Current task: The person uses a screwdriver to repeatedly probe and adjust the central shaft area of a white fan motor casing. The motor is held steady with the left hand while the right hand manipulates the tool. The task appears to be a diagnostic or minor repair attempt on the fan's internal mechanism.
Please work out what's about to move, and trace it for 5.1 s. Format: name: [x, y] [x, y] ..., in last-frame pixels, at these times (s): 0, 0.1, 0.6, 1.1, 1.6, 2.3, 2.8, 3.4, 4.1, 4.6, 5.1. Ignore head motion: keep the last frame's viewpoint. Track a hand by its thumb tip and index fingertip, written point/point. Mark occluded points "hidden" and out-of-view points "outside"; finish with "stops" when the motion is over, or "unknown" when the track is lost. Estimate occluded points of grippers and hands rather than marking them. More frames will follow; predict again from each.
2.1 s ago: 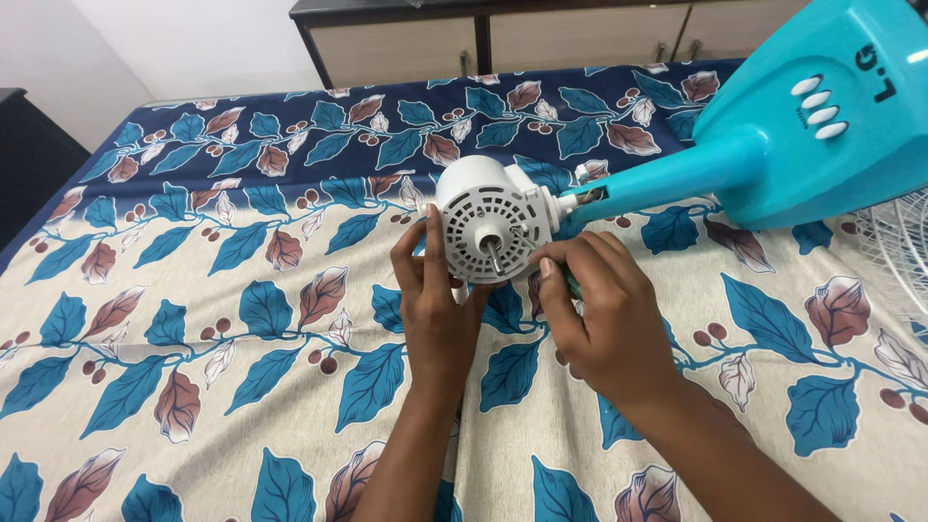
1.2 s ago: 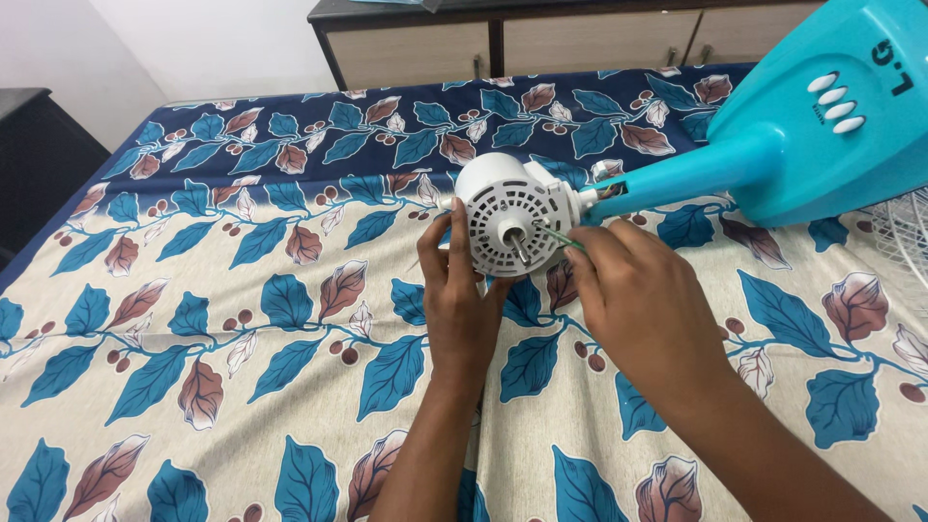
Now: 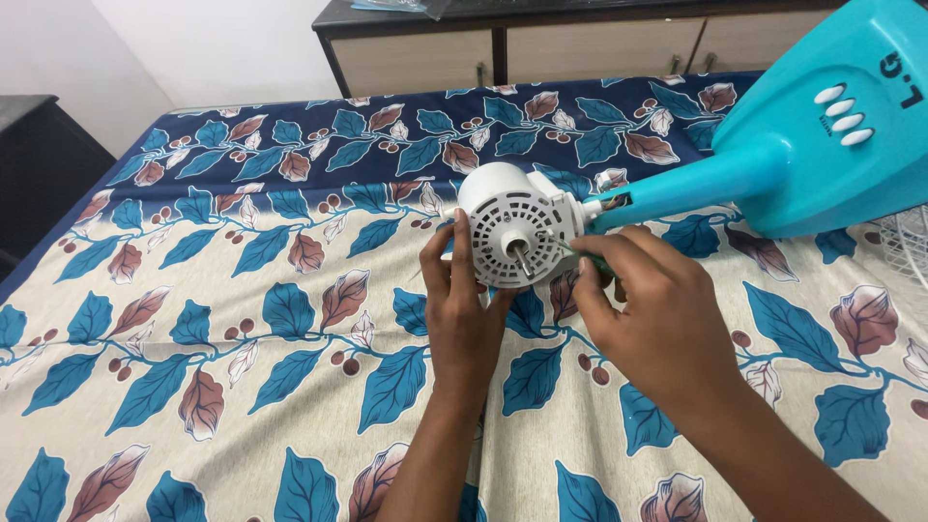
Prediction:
green-handled screwdriver: [584, 258] [586, 259] [586, 257] [584, 259] [575, 250] [574, 253] [566, 249] [578, 250] [568, 252] [570, 249] [574, 257]

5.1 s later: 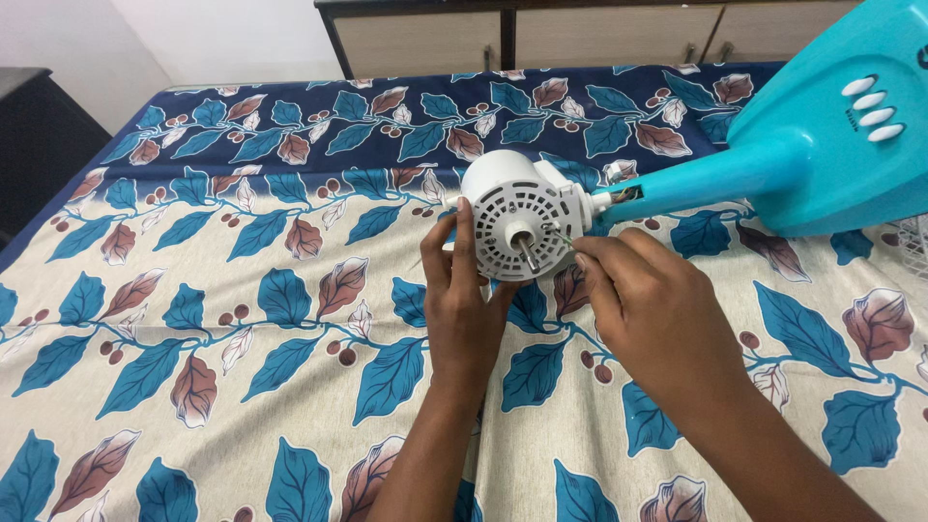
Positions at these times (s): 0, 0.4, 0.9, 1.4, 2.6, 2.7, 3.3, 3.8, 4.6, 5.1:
green-handled screwdriver: [579, 249] [577, 250] [576, 252] [579, 261] [592, 255] [592, 252] [594, 252] [592, 260] [586, 240] [549, 228]
right hand: [584, 268]/[582, 248] [580, 267]/[580, 246] [583, 268]/[576, 245] [580, 275]/[574, 247] [586, 270]/[581, 244] [585, 268]/[580, 242] [587, 270]/[584, 247] [584, 267]/[583, 261] [580, 251]/[587, 227] [541, 242]/[550, 219]

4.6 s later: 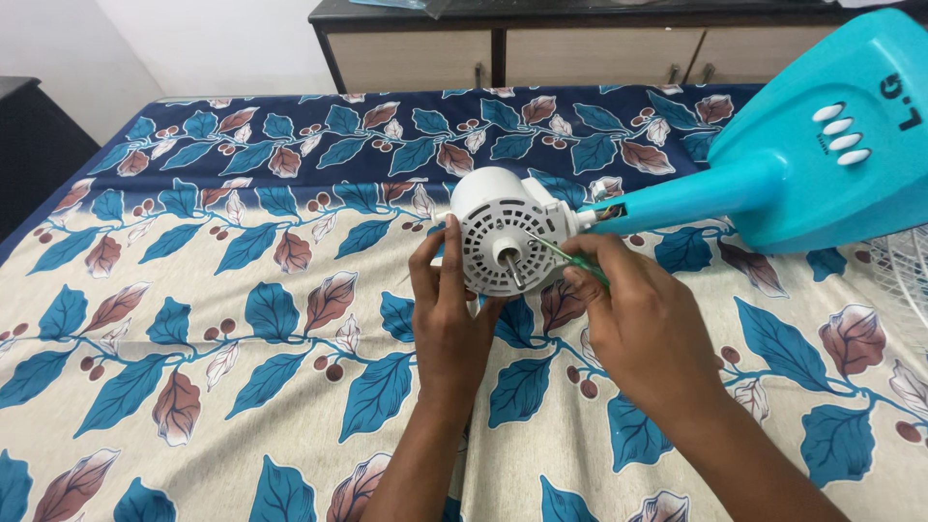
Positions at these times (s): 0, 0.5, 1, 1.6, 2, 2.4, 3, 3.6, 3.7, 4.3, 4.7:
green-handled screwdriver: [574, 261] [538, 248] [533, 256] [538, 251] [539, 250] [543, 256] [596, 270] [582, 294] [592, 309] [579, 296] [577, 296]
right hand: [569, 273]/[575, 248] [531, 262]/[539, 240] [544, 266]/[534, 241] [537, 261]/[543, 242] [539, 261]/[543, 240] [543, 265]/[539, 244] [551, 320]/[584, 260] [589, 307]/[582, 272] [592, 323]/[588, 294] [580, 321]/[570, 289] [574, 321]/[567, 288]

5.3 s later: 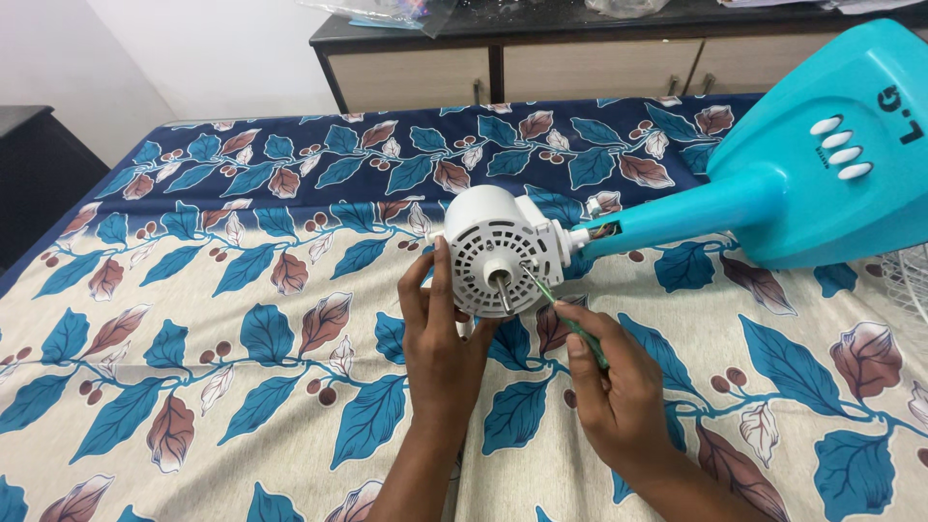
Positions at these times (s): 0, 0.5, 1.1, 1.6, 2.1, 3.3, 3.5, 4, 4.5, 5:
right hand: [569, 342]/[560, 307] [570, 338]/[564, 299] [566, 340]/[556, 315] [568, 340]/[564, 314] [565, 339]/[561, 309] [567, 335]/[566, 304] [566, 335]/[567, 301] [563, 334]/[564, 302] [563, 334]/[554, 301] [565, 324]/[562, 288]

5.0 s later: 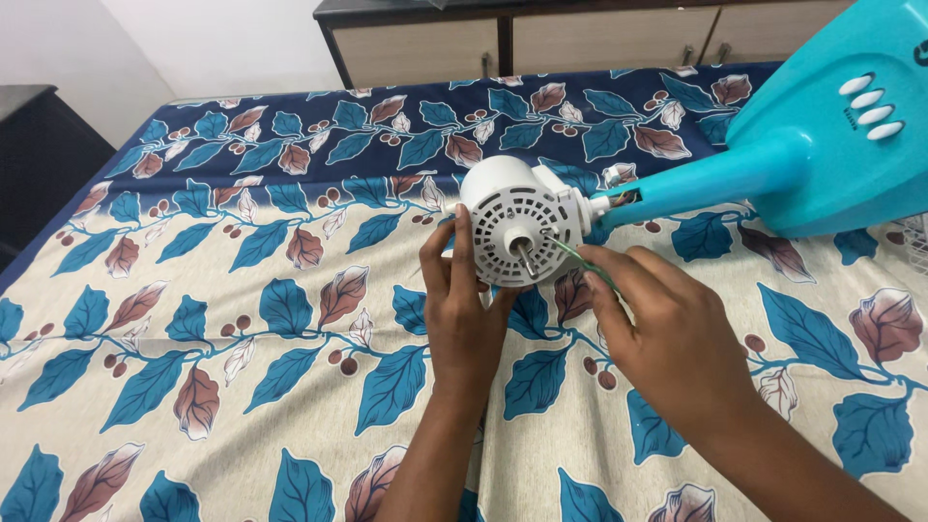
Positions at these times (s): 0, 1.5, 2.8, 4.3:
right hand: [590, 287]/[586, 251] [602, 295]/[580, 248] [572, 299]/[573, 258] [585, 284]/[585, 251]

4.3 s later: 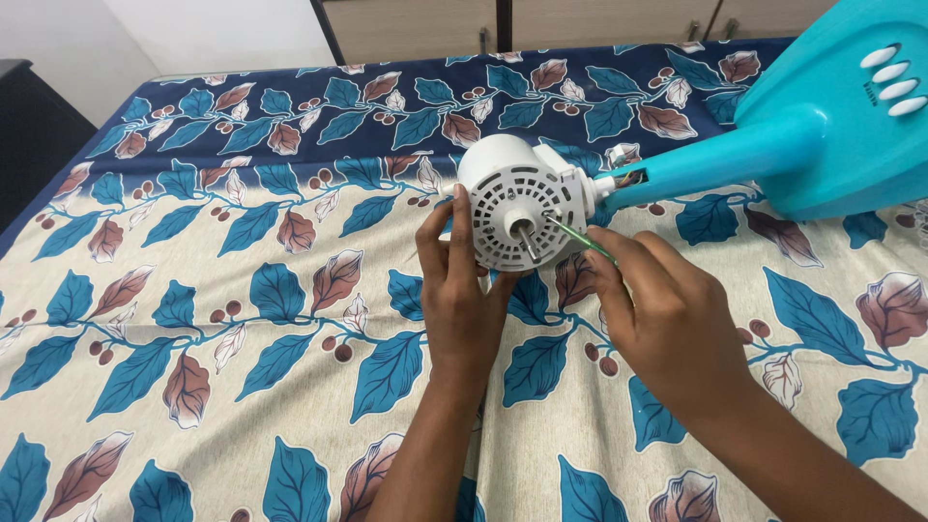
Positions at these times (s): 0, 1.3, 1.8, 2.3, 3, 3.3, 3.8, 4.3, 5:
green-handled screwdriver: [593, 246] [590, 236] [592, 234] [590, 238] [594, 227] [573, 221] [573, 224] [581, 228] [601, 235]
right hand: [592, 266]/[592, 231] [600, 261]/[594, 229] [603, 259]/[597, 227] [597, 262]/[590, 230] [588, 240]/[600, 221] [572, 230]/[584, 225] [576, 243]/[582, 218] [588, 244]/[577, 220] [580, 243]/[578, 217]

